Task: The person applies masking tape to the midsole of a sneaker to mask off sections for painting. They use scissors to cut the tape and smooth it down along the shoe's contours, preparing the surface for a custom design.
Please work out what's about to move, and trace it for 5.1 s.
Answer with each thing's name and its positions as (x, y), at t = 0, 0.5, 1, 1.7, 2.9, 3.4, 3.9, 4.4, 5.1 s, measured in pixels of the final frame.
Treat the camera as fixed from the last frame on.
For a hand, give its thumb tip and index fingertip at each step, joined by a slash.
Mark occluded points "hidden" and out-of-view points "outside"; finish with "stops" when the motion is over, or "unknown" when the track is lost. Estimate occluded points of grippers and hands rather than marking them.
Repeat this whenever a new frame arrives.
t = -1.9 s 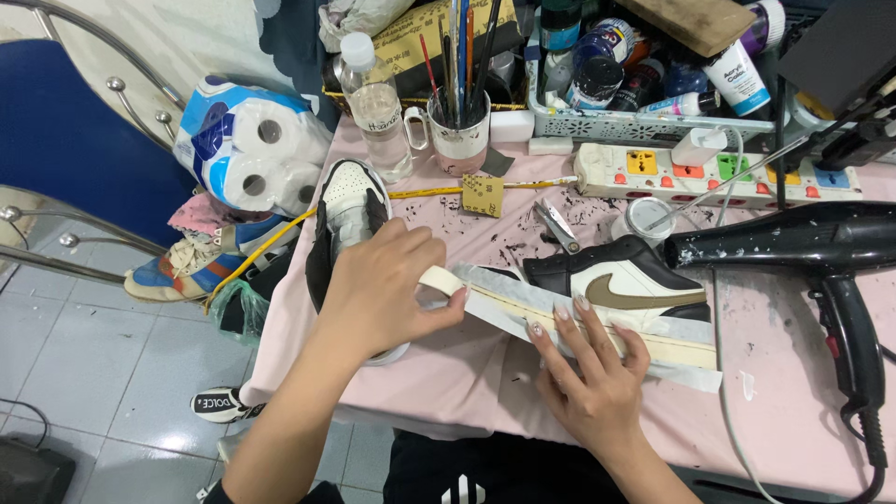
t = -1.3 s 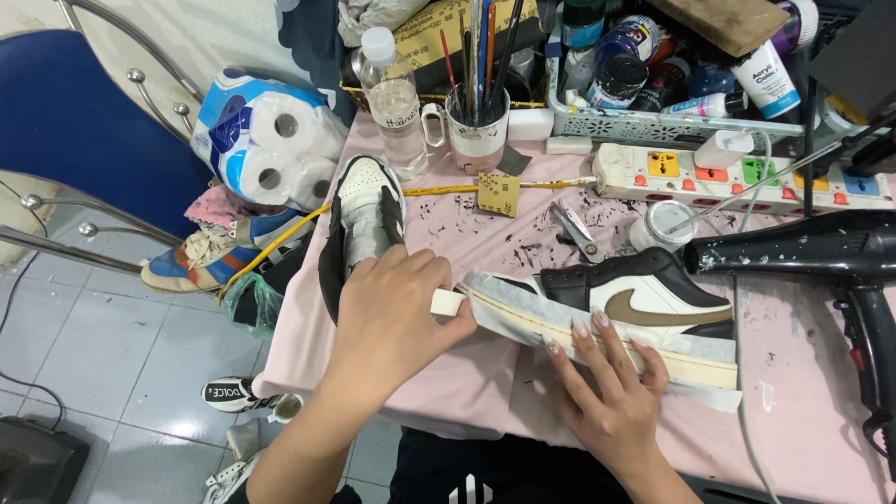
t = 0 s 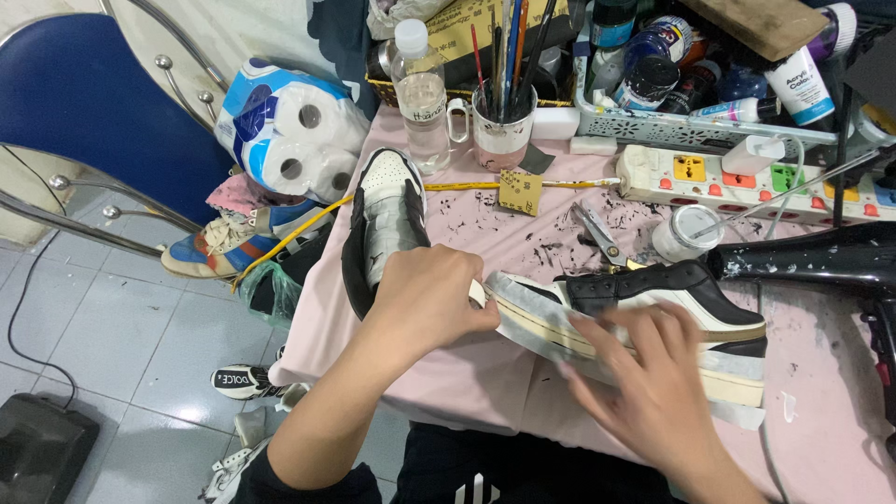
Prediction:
roll of masking tape: (473, 294) (470, 296) (466, 306) (475, 288) (471, 287) (471, 287) (476, 289) (470, 300) (460, 317)
left hand: (489, 307)/(462, 292) (488, 310)/(460, 291) (484, 317)/(459, 298) (492, 296)/(460, 279) (486, 302)/(453, 277) (482, 301)/(452, 278) (485, 294)/(458, 276) (490, 288)/(459, 265) (484, 311)/(462, 291)
right hand: (567, 368)/(577, 314) (541, 360)/(542, 298) (544, 367)/(563, 309) (548, 360)/(516, 317) (544, 350)/(535, 277) (543, 354)/(525, 295) (547, 353)/(515, 303) (539, 339)/(512, 295) (621, 325)/(603, 269)

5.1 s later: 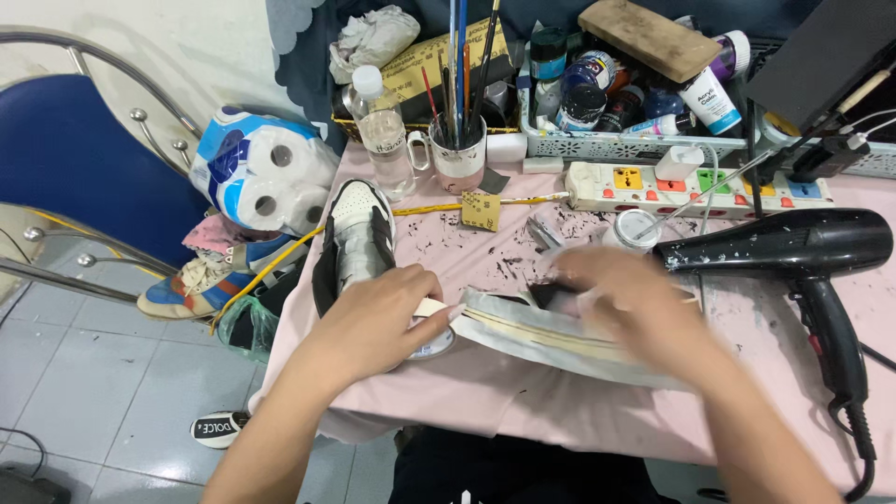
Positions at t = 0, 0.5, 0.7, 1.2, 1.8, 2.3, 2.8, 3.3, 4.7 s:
black and white sneaker with brown swoosh and taped midsole: (581, 322) (597, 318) (597, 318) (597, 318) (589, 317) (596, 314) stops
left hand: (449, 314)/(429, 299) (449, 321)/(426, 309) (447, 320)/(424, 308) (450, 318)/(430, 306) (471, 318)/(477, 276) (466, 317)/(469, 288) stops
right hand: (572, 315)/(551, 266) (705, 296)/(693, 284) (710, 310)/(691, 292) (715, 330)/(704, 298) (683, 397)/(686, 365) (684, 387)/(709, 353) (707, 395)/(726, 366) (717, 378)/(707, 385) (733, 385)/(714, 384)

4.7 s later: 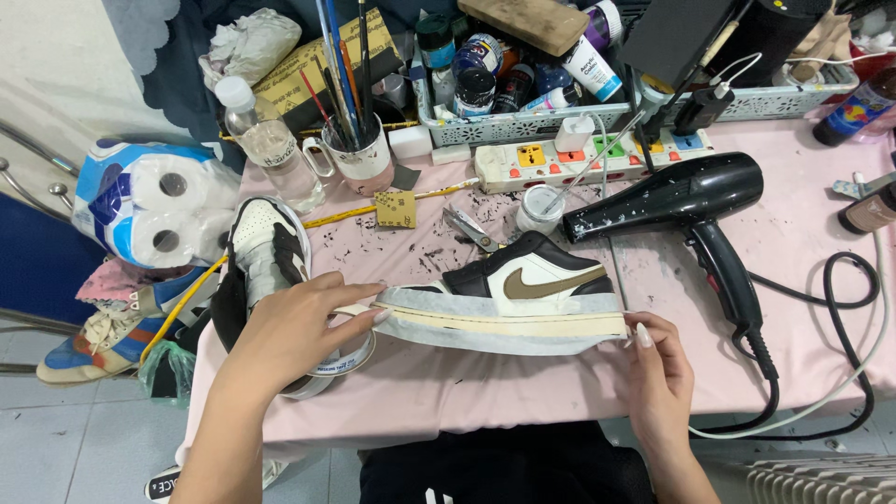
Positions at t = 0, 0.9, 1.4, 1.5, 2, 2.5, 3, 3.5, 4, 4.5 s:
black and white sneaker with brown swoosh and taped midsole: (507, 294) (461, 316) (434, 323) (421, 325) stops
roll of masking tape: (343, 340) (358, 344) (352, 339) (347, 328) (366, 319) (351, 327) (323, 314) (341, 314) (297, 301) (316, 306)
gold-handled scissors: (476, 234) (478, 234) (442, 122) (428, 126) (320, 285) (336, 294) (491, 315) (445, 389) (423, 385) (624, 277)
left hand: (377, 321)/(380, 291) (378, 339)/(379, 304) (371, 327)/(372, 297) (364, 315)/(366, 284) (373, 272)/(369, 266) (347, 267)/(350, 275) (326, 288)/(318, 272) (335, 283)/(323, 268) (276, 269)/(252, 251) (379, 250)/(364, 231)
right hand: (645, 335)/(629, 338) (467, 247)/(498, 237) (446, 102)/(464, 85) (440, 106)/(461, 89) (318, 251)/(307, 231) (399, 322)/(390, 282) (567, 336)/(523, 364) (489, 376)/(468, 429) (460, 373)/(460, 424) (631, 315)/(631, 301)

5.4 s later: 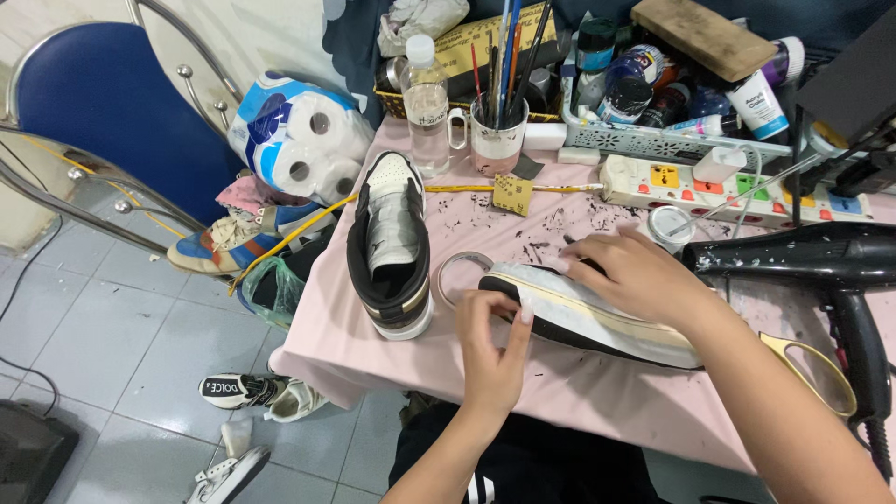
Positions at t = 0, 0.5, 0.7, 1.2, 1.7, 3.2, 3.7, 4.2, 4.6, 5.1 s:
black and white sneaker with brown swoosh and taped midsole: (609, 311) (601, 331) (602, 343) (605, 353) (604, 353) (603, 355) (606, 354) (633, 349) (647, 325) (660, 306)
left hand: (528, 311)/(510, 308) (516, 342)/(510, 345) (517, 353)/(506, 354) (513, 367)/(507, 373) (512, 364)/(505, 369) (504, 359)/(497, 365) (506, 348)/(479, 352) (547, 357)/(523, 312) (552, 343)/(539, 309) (561, 334)/(541, 294)
right hand: (566, 268)/(563, 250) (563, 301)/(577, 287) (560, 309)/(575, 296) (557, 316)/(575, 305) (555, 317)/(573, 306) (552, 320)/(571, 308) (552, 317)/(568, 306) (557, 319)/(567, 290) (605, 380)/(600, 354) (575, 381)/(585, 342)

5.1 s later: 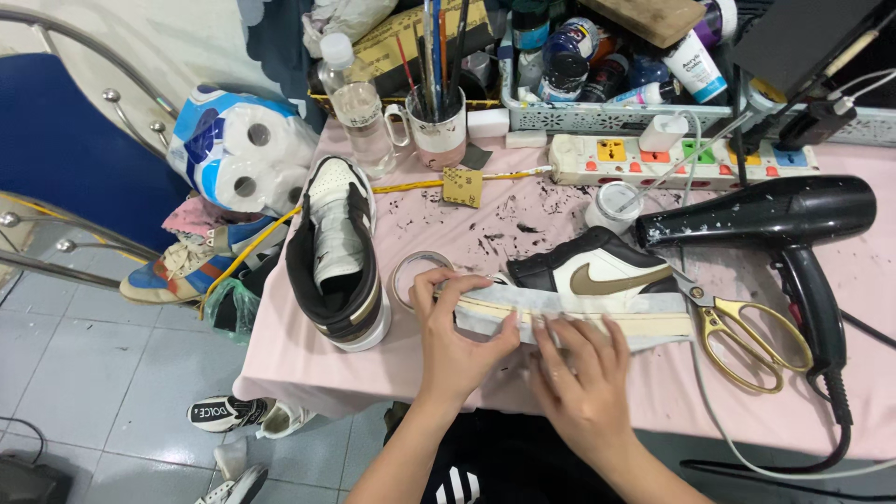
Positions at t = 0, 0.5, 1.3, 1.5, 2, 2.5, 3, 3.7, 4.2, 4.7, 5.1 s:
left hand: (512, 320)/(487, 283) (509, 314)/(485, 278) (528, 341)/(555, 324) (530, 341)/(555, 326) (532, 341)/(558, 321) (528, 339)/(557, 320) (533, 337)/(554, 319) (540, 334)/(549, 318) (553, 354)/(576, 321) (551, 347)/(577, 323) (556, 352)/(578, 332)
right hand: (535, 365)/(537, 326) (595, 359)/(590, 325) (590, 354)/(586, 339) (589, 352)/(587, 342) (591, 350)/(589, 340) (587, 349)/(587, 340) (578, 362)/(584, 336) (583, 339)/(593, 329) (595, 362)/(591, 331) (629, 347)/(632, 328) (632, 349)/(632, 337)

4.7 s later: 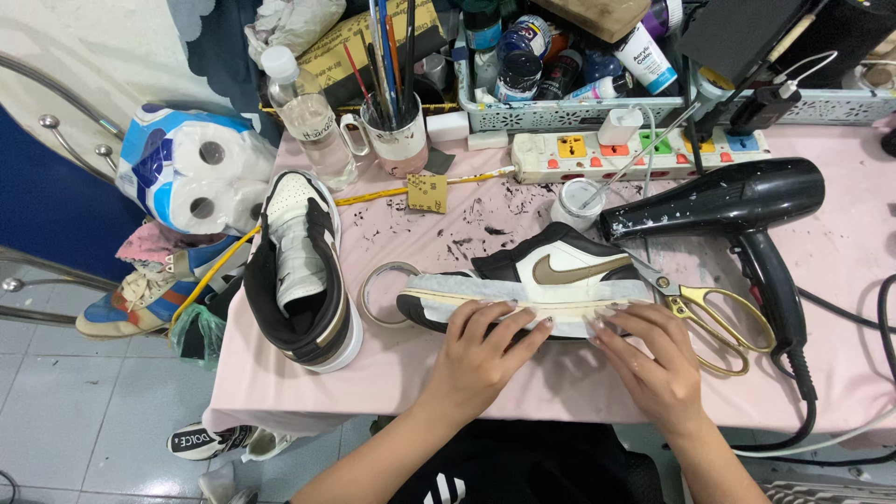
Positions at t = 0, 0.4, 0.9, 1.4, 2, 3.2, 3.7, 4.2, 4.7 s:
left hand: (520, 349)/(544, 324) (525, 355)/(545, 333) (528, 355)/(544, 334) (527, 345)/(541, 323) (525, 350)/(534, 319) (490, 350)/(500, 316) (478, 351)/(500, 326) (492, 378)/(493, 325) (487, 367)/(494, 323)
right hand: (597, 343)/(597, 324) (600, 345)/(597, 333) (591, 356)/(589, 334) (612, 342)/(611, 328) (665, 323)/(667, 310) (683, 311)/(688, 288) (683, 315)/(683, 310) (662, 311)/(668, 310) (664, 304)/(671, 300)

